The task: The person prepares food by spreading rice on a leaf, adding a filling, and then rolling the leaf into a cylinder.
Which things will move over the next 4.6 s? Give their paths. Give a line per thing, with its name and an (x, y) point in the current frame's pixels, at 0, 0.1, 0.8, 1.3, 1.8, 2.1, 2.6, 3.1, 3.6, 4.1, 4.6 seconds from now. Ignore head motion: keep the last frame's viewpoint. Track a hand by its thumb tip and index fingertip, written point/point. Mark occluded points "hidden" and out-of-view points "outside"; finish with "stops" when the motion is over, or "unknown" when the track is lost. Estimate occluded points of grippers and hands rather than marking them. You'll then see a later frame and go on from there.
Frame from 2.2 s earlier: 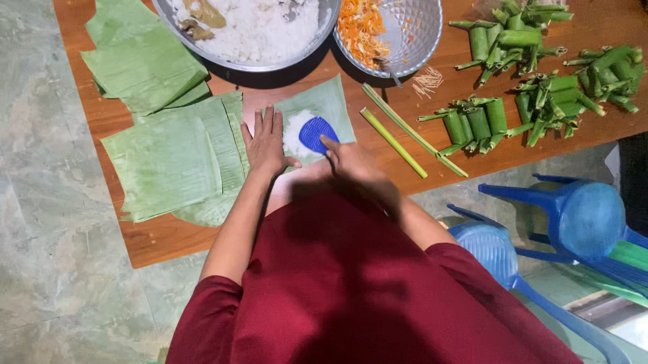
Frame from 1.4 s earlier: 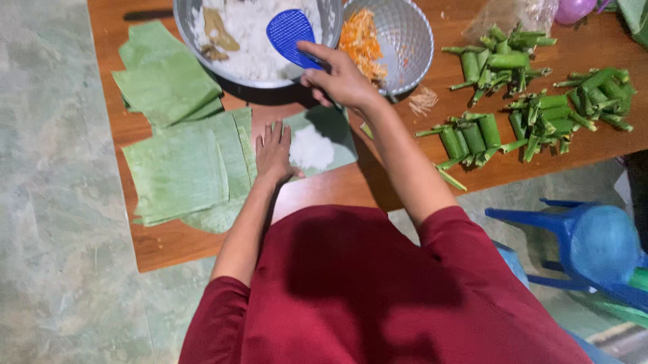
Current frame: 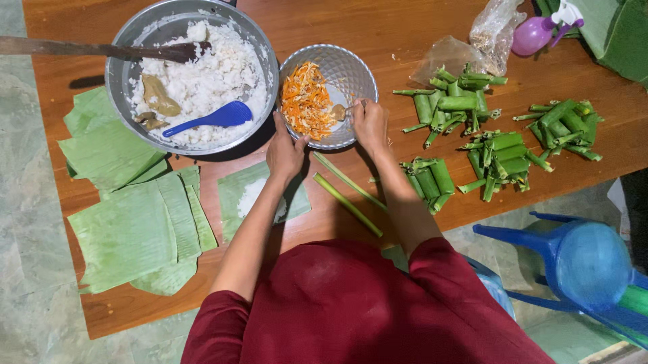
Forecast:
metal spoon: (346, 109) (341, 110) (338, 105) (346, 111) (353, 104) (339, 113) (280, 177) stops
left hand: (307, 138)/(271, 113) (307, 139)/(274, 113) (307, 139)/(275, 110) (308, 140)/(275, 111) (295, 145)/(267, 118) (245, 169)/(239, 157) (227, 199)/(225, 189) (243, 204)/(242, 195) (248, 205)/(241, 196) (242, 199)/(237, 194) (243, 201)/(246, 195)
right hand: (358, 100)/(354, 108) (353, 102)/(349, 108) (348, 98)/(339, 101) (364, 105)/(353, 107) (376, 102)/(366, 101) (363, 109)/(353, 110) (290, 165)/(284, 171) (281, 171)/(276, 173) (279, 171)/(274, 171) (282, 172)/(276, 172) (287, 170)/(281, 170)

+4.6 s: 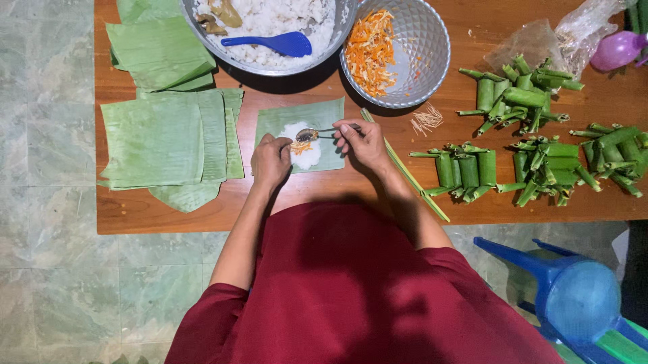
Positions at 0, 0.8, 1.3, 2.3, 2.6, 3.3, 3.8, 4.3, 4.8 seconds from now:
metal spoon: (320, 131) (406, 85) (398, 96) (387, 94) stops
left hand: (287, 147)/(291, 141) (290, 147)/(294, 143) (293, 156)/(295, 147) (301, 181)/(301, 175) (304, 183)/(303, 179) (288, 177)/(292, 177) (281, 177)/(289, 174) (289, 165)/(296, 168) (279, 157)/(283, 162)
right hand: (342, 127)/(334, 126) (428, 97)/(424, 88) (406, 126)/(396, 101) (363, 32)/(362, 22) (365, 30)/(365, 19) (309, 123)/(311, 122) (294, 144)/(297, 143) (296, 113)/(299, 105) (313, 126)/(316, 129)

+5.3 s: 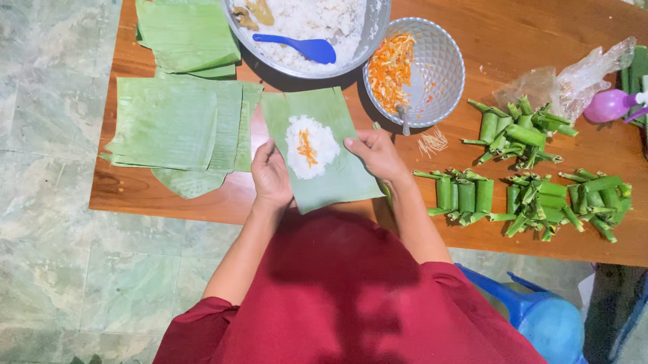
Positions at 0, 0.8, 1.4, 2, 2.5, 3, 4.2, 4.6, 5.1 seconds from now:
blue plastic rice paddle: (303, 47) (303, 47) (303, 47) (299, 48) (347, 46) (289, 118) (268, 135) (262, 132) (273, 133)
banana leaf piece with rice on it: (319, 149) (304, 155) (281, 145) (272, 146) (279, 129) (281, 120) (284, 114) (272, 115) (281, 116)
left hand: (272, 139)/(293, 123) (266, 125)/(301, 126) (217, 112)/(255, 105) (211, 115)/(245, 114) (210, 92)/(244, 83) (226, 89)/(257, 79) (220, 89)/(254, 80) stops
right hand: (345, 142)/(337, 143) (297, 141)/(290, 142) (279, 110)/(278, 105) (288, 27)/(299, 37) (341, 99)/(342, 85) (293, 151)/(293, 145) (270, 169)/(274, 147) (267, 172)/(264, 150) (279, 163)/(285, 144)

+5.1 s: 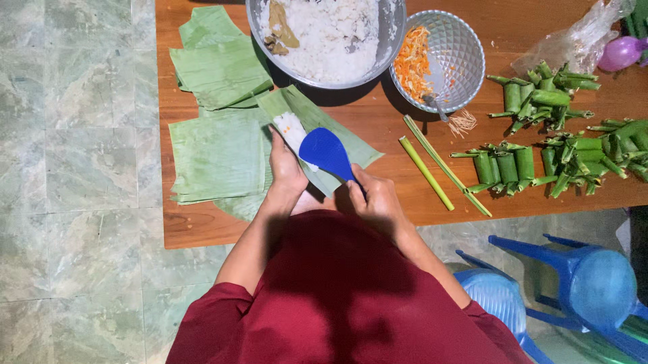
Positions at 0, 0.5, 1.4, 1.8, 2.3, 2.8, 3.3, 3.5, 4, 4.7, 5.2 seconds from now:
blue plastic rice paddle: (330, 157) (323, 145) (307, 150) (337, 120) (330, 116) (319, 149) (331, 113) (329, 129) (328, 139) (318, 146) (376, 62)
banana leaf piece with rice on it: (311, 136) (313, 136) (320, 141) (326, 151) (329, 158) (320, 157) (317, 153) (320, 154) (317, 152) (316, 147) (325, 154)
left hand: (271, 128)/(294, 114) (277, 129)/(305, 119) (285, 130)/(307, 127) (281, 131)/(310, 120) (297, 136)/(324, 131) (293, 139)/(320, 139) (293, 128)/(314, 124) (293, 129)/(311, 121) (289, 127)/(312, 121) (282, 124)/(307, 119) (289, 124)/(315, 130)
right hand: (350, 184)/(350, 166) (343, 172)/(344, 153) (326, 186)/(323, 165) (364, 144)/(361, 129) (360, 127)/(354, 124) (365, 164)/(349, 153) (364, 135)/(357, 113) (361, 141)/(354, 124) (356, 146)/(359, 142) (348, 161)/(347, 153) (369, 96)/(366, 94)

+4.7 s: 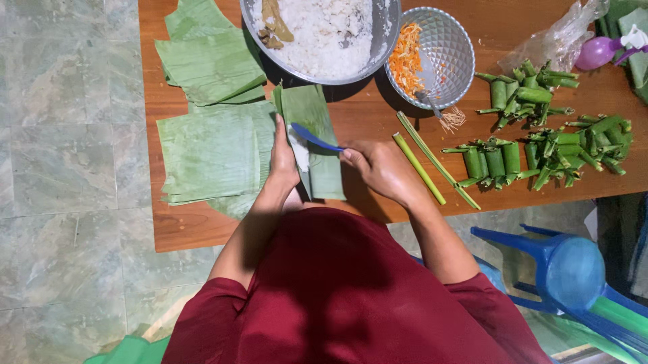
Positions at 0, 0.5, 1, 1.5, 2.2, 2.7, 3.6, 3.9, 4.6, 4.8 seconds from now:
blue plastic rice paddle: (318, 142) (374, 57) (382, 70) (361, 53) (393, 153) (373, 156) (357, 173) (366, 186) (396, 206) (400, 202)
banana leaf piece with rice on it: (311, 143) (321, 149) (315, 147) (317, 152) (311, 152) (320, 153) (329, 157) (336, 161) (375, 175) (376, 180)
left hand: (277, 119)/(301, 114) (285, 119)/(311, 125) (278, 121)/(296, 144) (282, 122)/(314, 120) (277, 127)/(295, 147) (283, 130)/(318, 133) (295, 119)/(319, 135) (308, 134)/(328, 139) (359, 147)/(370, 148) (369, 152)/(376, 155)
right hand: (346, 156)/(344, 149) (365, 92)/(362, 89) (372, 110)/(370, 120) (354, 88)/(345, 80) (395, 167)/(395, 164) (392, 181)/(395, 160) (383, 192)/(382, 183) (396, 201)/(390, 191) (421, 220)/(411, 209) (429, 209)/(420, 199)

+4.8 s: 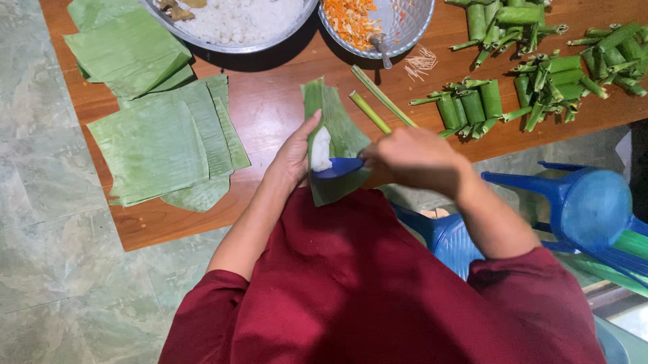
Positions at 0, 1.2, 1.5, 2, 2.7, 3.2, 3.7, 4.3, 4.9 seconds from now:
blue plastic rice paddle: (340, 167) (328, 127) (321, 119) (331, 118) (317, 117) (325, 110) (316, 108) (314, 116) (316, 111)
banana leaf piece with rice on it: (333, 142) (312, 119) (307, 118) (297, 98) (312, 96) (314, 108) (312, 109) (296, 108) (311, 107)
left hand: (316, 111)/(331, 112) (269, 95)/(293, 89) (265, 97)/(291, 90) (244, 86)/(273, 68) (269, 85)/(291, 73) (269, 92)/(299, 77) (271, 97)/(299, 86) (292, 98)/(296, 96) (264, 97)/(298, 83)
right hand: (373, 171)/(366, 160) (356, 155)/(343, 136) (350, 153)/(332, 128) (359, 143)/(344, 126) (338, 146)/(327, 127) (351, 130)/(335, 119) (340, 129)/(326, 116) (337, 136)/(324, 121) (340, 133)/(327, 116)

